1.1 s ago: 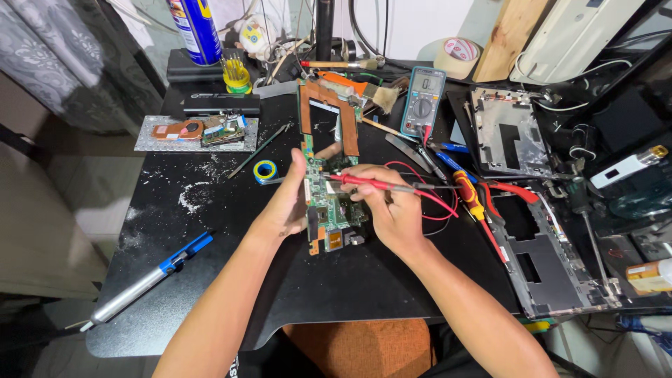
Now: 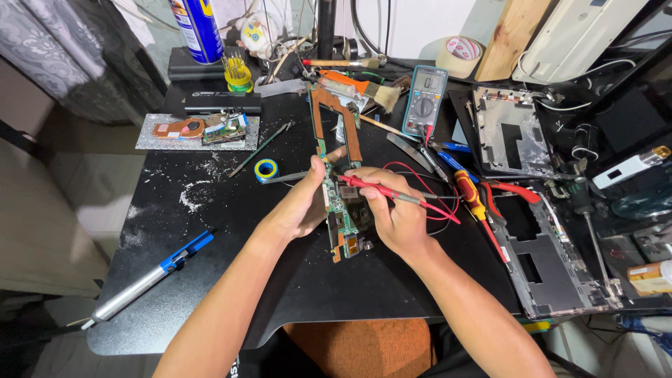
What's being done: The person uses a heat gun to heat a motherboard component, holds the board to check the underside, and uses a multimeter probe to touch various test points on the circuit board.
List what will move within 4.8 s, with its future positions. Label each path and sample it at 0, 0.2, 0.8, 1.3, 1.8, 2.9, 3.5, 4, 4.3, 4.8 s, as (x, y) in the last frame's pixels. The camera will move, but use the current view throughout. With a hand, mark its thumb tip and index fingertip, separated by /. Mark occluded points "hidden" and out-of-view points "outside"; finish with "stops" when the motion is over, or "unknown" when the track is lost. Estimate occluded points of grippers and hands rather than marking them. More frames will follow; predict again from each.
red and black multimeter probes: (382, 190) (379, 196) (388, 189) (386, 191) (374, 200) (360, 200) (361, 200) (352, 200) stops
left hand: (312, 160)/(346, 153) (315, 160)/(345, 153) (311, 162)/(350, 149) (313, 162)/(348, 151) (312, 164)/(345, 152) (289, 145)/(352, 144) (291, 148)/(352, 145) (285, 149)/(349, 144) stops
right hand: (365, 188)/(364, 177) (362, 189)/(364, 180) (374, 187)/(376, 176) (369, 187)/(373, 176) (355, 194)/(364, 186) (353, 202)/(353, 189) (354, 199)/(353, 186) (347, 201)/(346, 187) stops

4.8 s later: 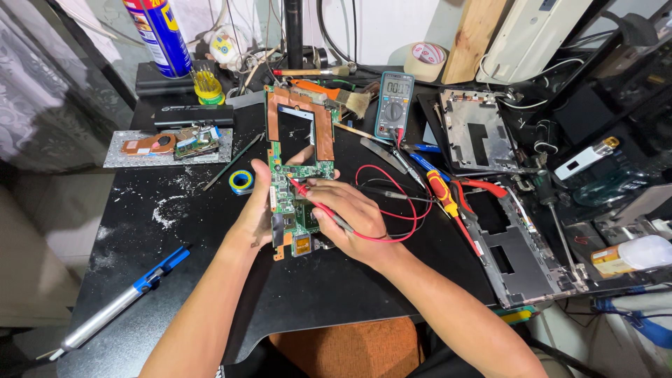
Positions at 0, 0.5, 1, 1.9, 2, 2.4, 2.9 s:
green motherboard with copper foil: (298, 172) (307, 174) (304, 174) (315, 170) (331, 166) (397, 136) (394, 106)
red and black multimeter probes: (322, 207) (328, 205) (328, 208) (351, 186) (367, 177) (436, 163) (459, 161)
left hand: (252, 161)/(316, 149) (259, 161)/(321, 149) (263, 163)/(320, 151) (270, 146)/(335, 147) (287, 138)/(349, 145) (350, 104)/(413, 117) (344, 78)/(412, 83)
right hand: (314, 210)/(312, 196) (323, 207)/(322, 193) (323, 207)/(321, 194) (344, 186)/(344, 174) (359, 175)/(362, 164) (424, 147)/(438, 145) (449, 145)/(463, 144)

